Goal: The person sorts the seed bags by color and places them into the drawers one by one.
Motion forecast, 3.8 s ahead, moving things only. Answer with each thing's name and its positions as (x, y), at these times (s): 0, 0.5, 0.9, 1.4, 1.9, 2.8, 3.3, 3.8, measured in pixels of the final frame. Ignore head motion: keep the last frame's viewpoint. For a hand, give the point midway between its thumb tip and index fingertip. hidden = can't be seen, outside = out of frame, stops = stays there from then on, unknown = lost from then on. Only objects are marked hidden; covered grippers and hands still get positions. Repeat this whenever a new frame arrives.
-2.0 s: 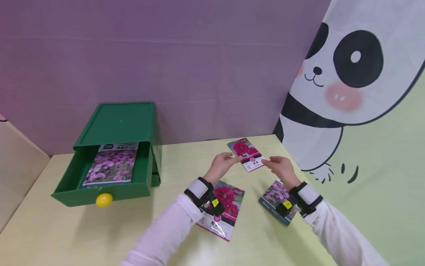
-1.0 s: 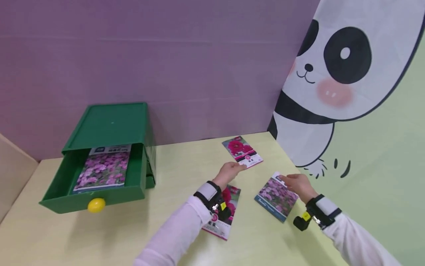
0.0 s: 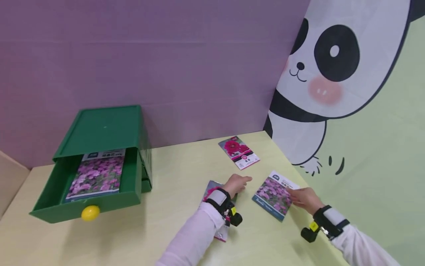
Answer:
purple flower seed packet: (276, 195) (276, 195) (276, 194) (276, 195) (275, 193) (276, 190) (276, 184) (274, 174)
left hand: (250, 179) (253, 184) (254, 185) (257, 188) (258, 190) (262, 191) (261, 189) (256, 180)
right hand: (289, 192) (290, 200) (290, 203) (286, 204) (286, 207) (288, 204) (288, 197) (285, 186)

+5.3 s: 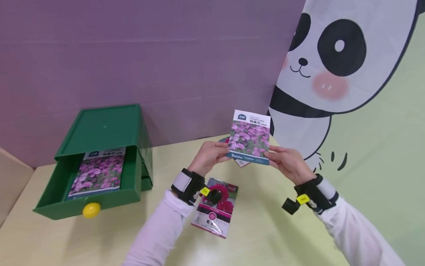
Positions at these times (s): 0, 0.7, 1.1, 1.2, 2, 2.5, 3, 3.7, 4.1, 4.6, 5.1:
purple flower seed packet: (250, 137) (227, 127) (215, 124) (213, 124) (181, 121) (158, 125) (134, 134) (107, 150) (96, 161) (90, 175) (91, 179)
left hand: (231, 148) (207, 140) (195, 139) (193, 138) (159, 139) (137, 143) (111, 157) (82, 176) (72, 189) (68, 201) (69, 203)
right hand: (268, 149) (247, 139) (236, 137) (234, 136) (205, 132) (184, 135) (163, 141) (139, 153) (131, 161) (126, 171) (127, 174)

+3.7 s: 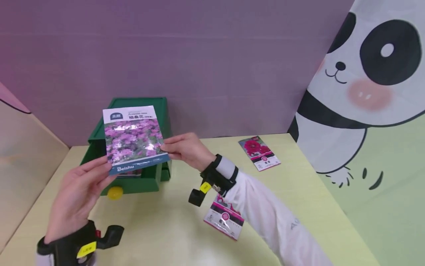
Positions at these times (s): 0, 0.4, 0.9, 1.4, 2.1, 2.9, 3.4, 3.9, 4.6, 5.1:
purple flower seed packet: (134, 139) (123, 148) (117, 162) (118, 165) (122, 164) (123, 156) (120, 154) stops
left hand: (110, 161) (101, 173) (97, 183) (98, 185) (98, 180) (92, 168) (89, 163) (93, 160) (92, 154) (88, 149)
right hand: (163, 145) (155, 152) (149, 162) (150, 164) (150, 163) (147, 158) (145, 158) (143, 160) stops

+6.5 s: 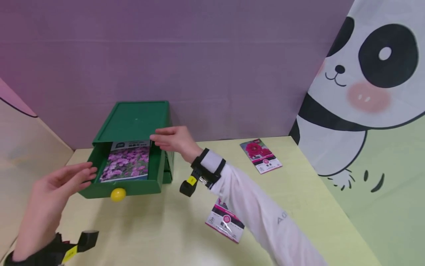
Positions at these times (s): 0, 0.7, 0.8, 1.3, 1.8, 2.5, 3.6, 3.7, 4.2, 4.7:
green drawer with yellow knob: (120, 174) (120, 174) (120, 174) (120, 174) (120, 174) (121, 171) (124, 163) (124, 164) (126, 160) (128, 157)
left hand: (92, 167) (90, 185) (91, 188) (99, 193) (112, 192) (117, 188) (117, 176) (117, 176) (120, 168) (122, 162)

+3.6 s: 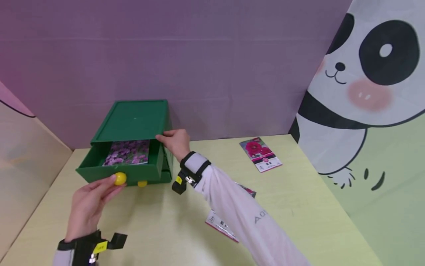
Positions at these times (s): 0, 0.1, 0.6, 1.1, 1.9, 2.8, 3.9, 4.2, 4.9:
green drawer with yellow knob: (122, 164) (122, 165) (125, 160) (127, 157) (129, 155) (130, 152) (134, 150) (132, 154) (132, 154)
left hand: (117, 176) (117, 175) (120, 168) (122, 162) (126, 155) (127, 152) (127, 150) (127, 149) (117, 135)
right hand: (160, 135) (160, 135) (160, 136) (160, 136) (160, 136) (160, 136) (160, 135) (161, 133) (181, 126)

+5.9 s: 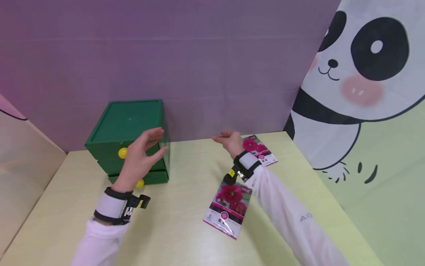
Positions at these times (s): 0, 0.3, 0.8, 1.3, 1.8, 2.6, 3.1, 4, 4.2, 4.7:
left hand: (166, 139) (182, 145) (200, 160) (209, 171) (213, 185) (216, 198) (216, 205) (217, 210) stops
right hand: (218, 135) (226, 139) (241, 152) (248, 162) (256, 173) (259, 194) (256, 203) (248, 208) stops

